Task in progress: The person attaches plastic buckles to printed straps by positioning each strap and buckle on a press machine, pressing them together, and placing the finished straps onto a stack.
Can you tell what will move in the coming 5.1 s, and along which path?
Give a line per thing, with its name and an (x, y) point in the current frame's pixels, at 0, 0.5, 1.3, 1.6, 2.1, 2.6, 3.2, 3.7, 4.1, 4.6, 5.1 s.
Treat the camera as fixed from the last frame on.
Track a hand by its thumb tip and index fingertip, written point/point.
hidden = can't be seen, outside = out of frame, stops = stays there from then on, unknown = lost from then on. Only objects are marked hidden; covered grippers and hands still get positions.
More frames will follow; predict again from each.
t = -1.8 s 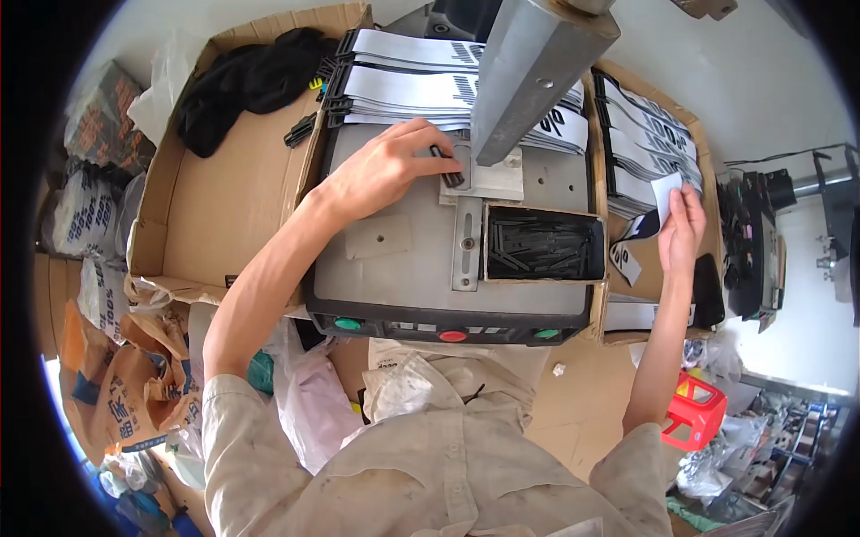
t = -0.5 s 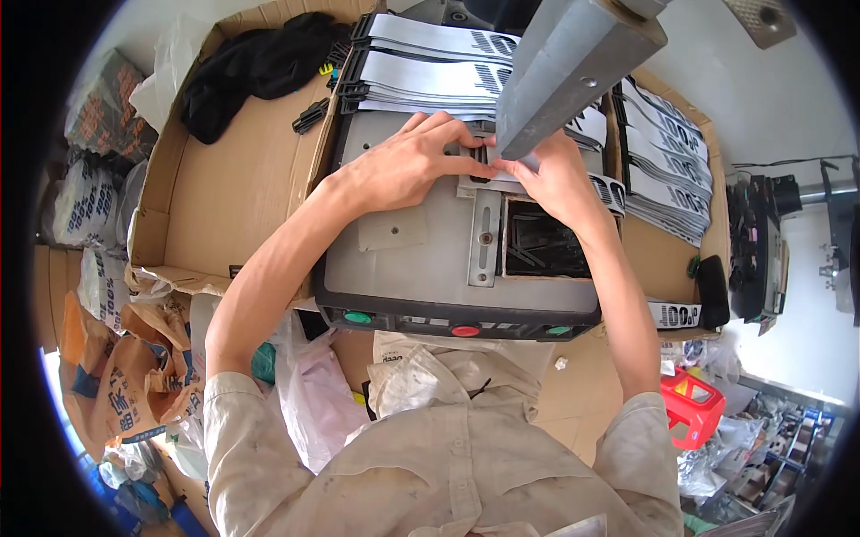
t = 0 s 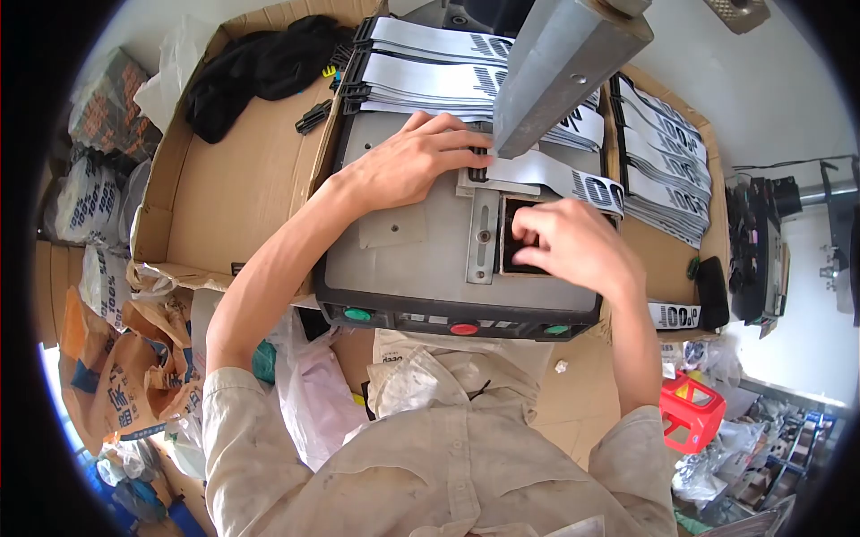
white strap printed 100%: (572, 181) (564, 172) (604, 191) (603, 191) (593, 191) (607, 189) (555, 178) (564, 180) (565, 170) (559, 167) (531, 96)
black plastic buckle: (478, 164) (477, 163) (477, 164) (478, 164) (479, 163) (480, 160) (479, 171) (479, 171) (449, 132) (402, 79) (352, 28)
thin black plastic pin: hidden (522, 171) (497, 167) (491, 165) (489, 154) hidden hidden hidden hidden hidden hidden
right hand: (522, 257)/(530, 239) (526, 167)/(528, 159) (506, 154)/(506, 142) (500, 159)/(497, 137) (488, 174)/(495, 145) (499, 181)/(507, 147) (570, 194)/(581, 169) (567, 195)/(581, 168) (569, 181)/(579, 166) (573, 180)/(578, 164) (612, 142)/(618, 140)

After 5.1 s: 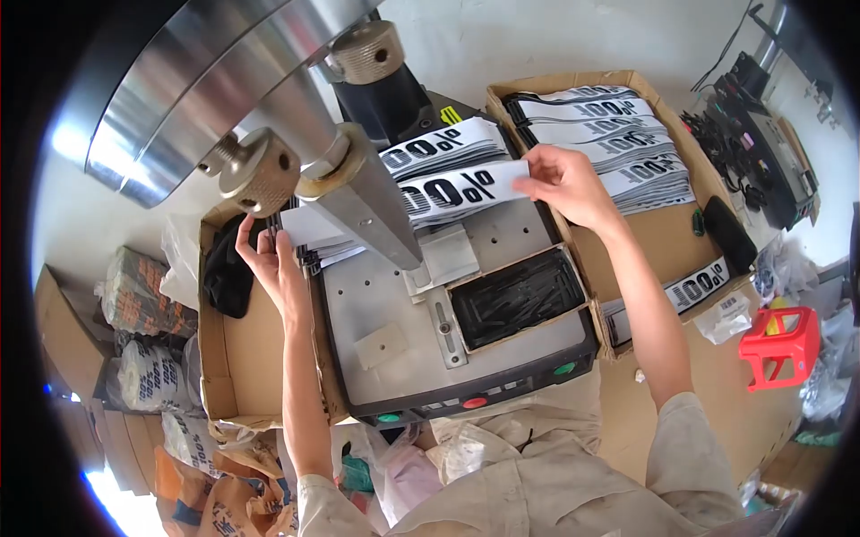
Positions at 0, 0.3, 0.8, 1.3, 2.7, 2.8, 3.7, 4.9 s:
black plastic buckle: (273, 223) (294, 241) hidden hidden hidden hidden hidden hidden
stack of white printed straps: (422, 216) (422, 216) (411, 201) (412, 206) (652, 207) (639, 212) (639, 210) (620, 223)
left hand: (282, 231)/(255, 213) (292, 242)/(264, 224) (324, 268)/(316, 273) (484, 403)/(489, 405) (638, 266)/(626, 213) (621, 263)/(604, 216) (587, 255)/(601, 210) (329, 390)/(312, 361)
right hand: (514, 184)/(521, 176) (503, 177)/(513, 158) (468, 214)/(447, 187) (472, 226)/(464, 200) (713, 208)/(704, 184) (690, 210)/(681, 186) (692, 250)/(694, 240) (622, 335)/(614, 300)

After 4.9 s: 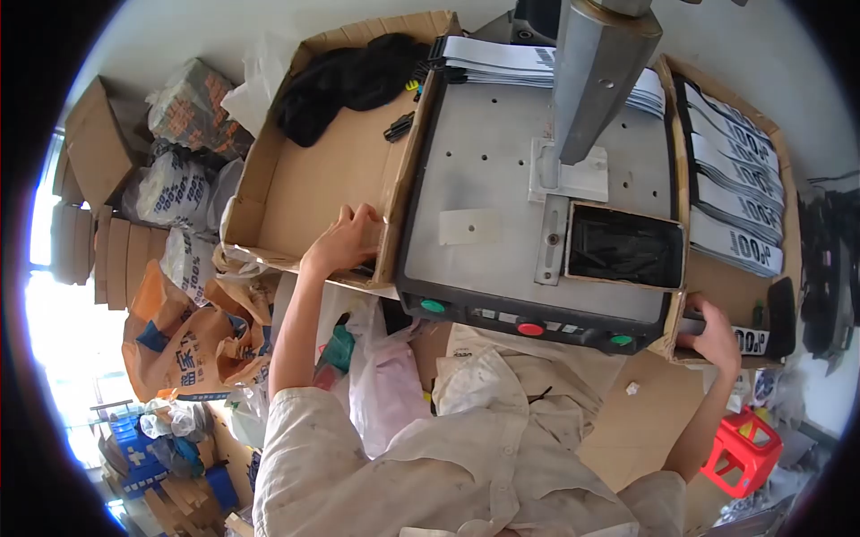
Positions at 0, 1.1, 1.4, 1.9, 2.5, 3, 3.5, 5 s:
white strap printed 100%: (736, 338) (722, 323) (736, 335) (728, 170) (662, 187) (660, 182) (633, 174) (649, 187)
black plastic buckle: hidden (521, 143) (542, 161) (540, 162) (546, 166) (546, 170) stops
left hand: (374, 252)/(370, 216) (510, 148)/(519, 130) (522, 160)/(534, 149) (499, 163)/(538, 161) (513, 172)/(545, 170) stops
right hand: (676, 340)/(685, 305) (707, 306)/(713, 305) (817, 343)/(795, 344) (750, 151)/(742, 134) (579, 165)/(579, 149) (583, 164)/(589, 145) (598, 238)/(595, 227) (569, 158)/(570, 144)

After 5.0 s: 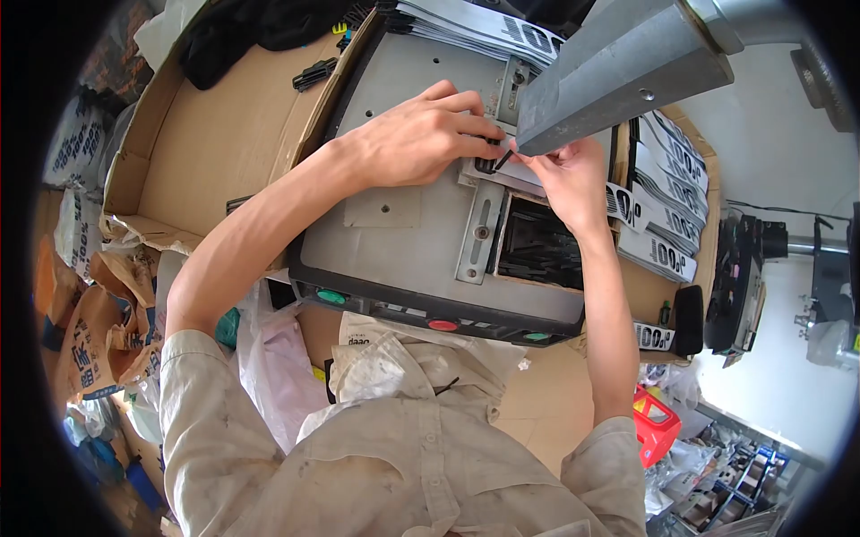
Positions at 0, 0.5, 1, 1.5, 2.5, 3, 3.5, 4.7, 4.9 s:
white strap printed 100%: (611, 200) (602, 196) (600, 195) (553, 179) (558, 185) (557, 181) (562, 158) (505, 95) (505, 95)
black plastic buckle: (486, 157) (488, 150) (490, 151) (496, 163) (496, 163) (496, 163) (489, 160) (382, 60) (382, 60)
left hand: (453, 149)/(492, 152) (445, 147)/(476, 148) (443, 142)/(493, 155) (364, 337)/(421, 269) (452, 125)/(481, 92) (467, 131)/(490, 116) (477, 141)/(497, 123) (256, 185)/(260, 161) (255, 216)/(261, 179)
right hand: (516, 143)/(519, 128) (489, 166)/(505, 142) (502, 178)/(511, 156) (574, 198)/(590, 175) (572, 196)/(587, 174) (575, 200)/(590, 175) (585, 173)/(600, 162) (605, 324)/(611, 305) (590, 338)/(597, 308)

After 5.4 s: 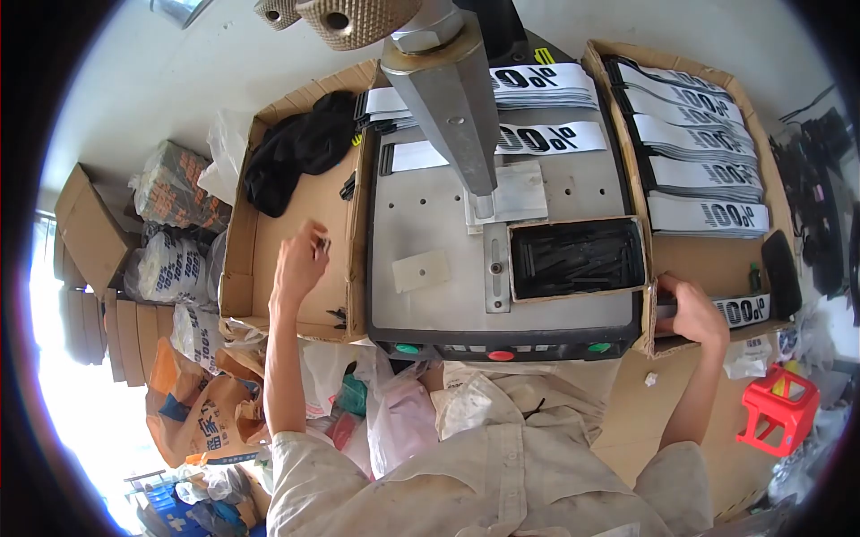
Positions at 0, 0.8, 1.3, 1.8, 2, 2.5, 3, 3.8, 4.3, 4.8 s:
white strap printed 100%: (724, 313) (723, 311) (721, 316) (719, 316) (720, 315) (709, 295) (647, 166) (577, 195) (559, 201) (523, 203)
black plastic buckle: (324, 246) (470, 198) (461, 198) (469, 203) stops
left hand: (323, 254)/(325, 235) (467, 200)/(472, 188) (449, 206)/(470, 196) (449, 218)/(483, 211) (448, 216)/(480, 211) (447, 214)/(480, 205) (450, 212)/(476, 207) (451, 213)/(475, 201) (452, 213)/(485, 203) (451, 210)/(483, 198)
right hand: (653, 329)/(657, 296) (656, 326)/(655, 293) (659, 329)/(669, 304) (662, 323)/(665, 306) (662, 323)/(668, 301) (703, 275)/(703, 272) (659, 122)/(645, 100) (505, 185)/(511, 175) (501, 199)/(496, 182) (545, 282)/(524, 273)

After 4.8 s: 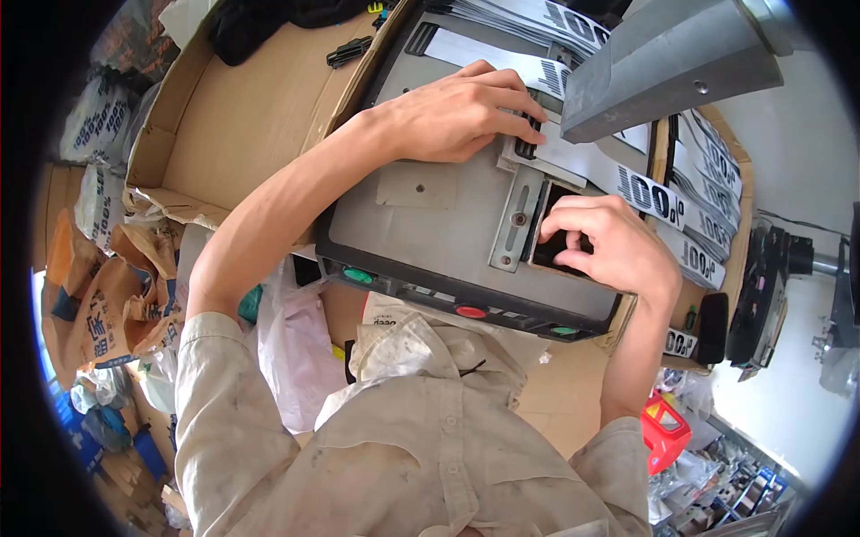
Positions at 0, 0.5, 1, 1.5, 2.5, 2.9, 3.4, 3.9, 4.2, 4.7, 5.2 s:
white strap printed 100%: (617, 179) (620, 179) (653, 199) (649, 199) (633, 187) (636, 189) (633, 186) (635, 188) (627, 178) (625, 180) (633, 185)
right hand: (566, 256)/(551, 239) (569, 251)/(563, 244) (569, 139)/(567, 129) (552, 136)/(560, 124) (525, 159)/(545, 119) (531, 161)/(562, 133) (528, 158)/(546, 132) (521, 155)/(548, 132) (608, 151)/(624, 144) (625, 154)/(638, 154) (541, 154)/(560, 130)

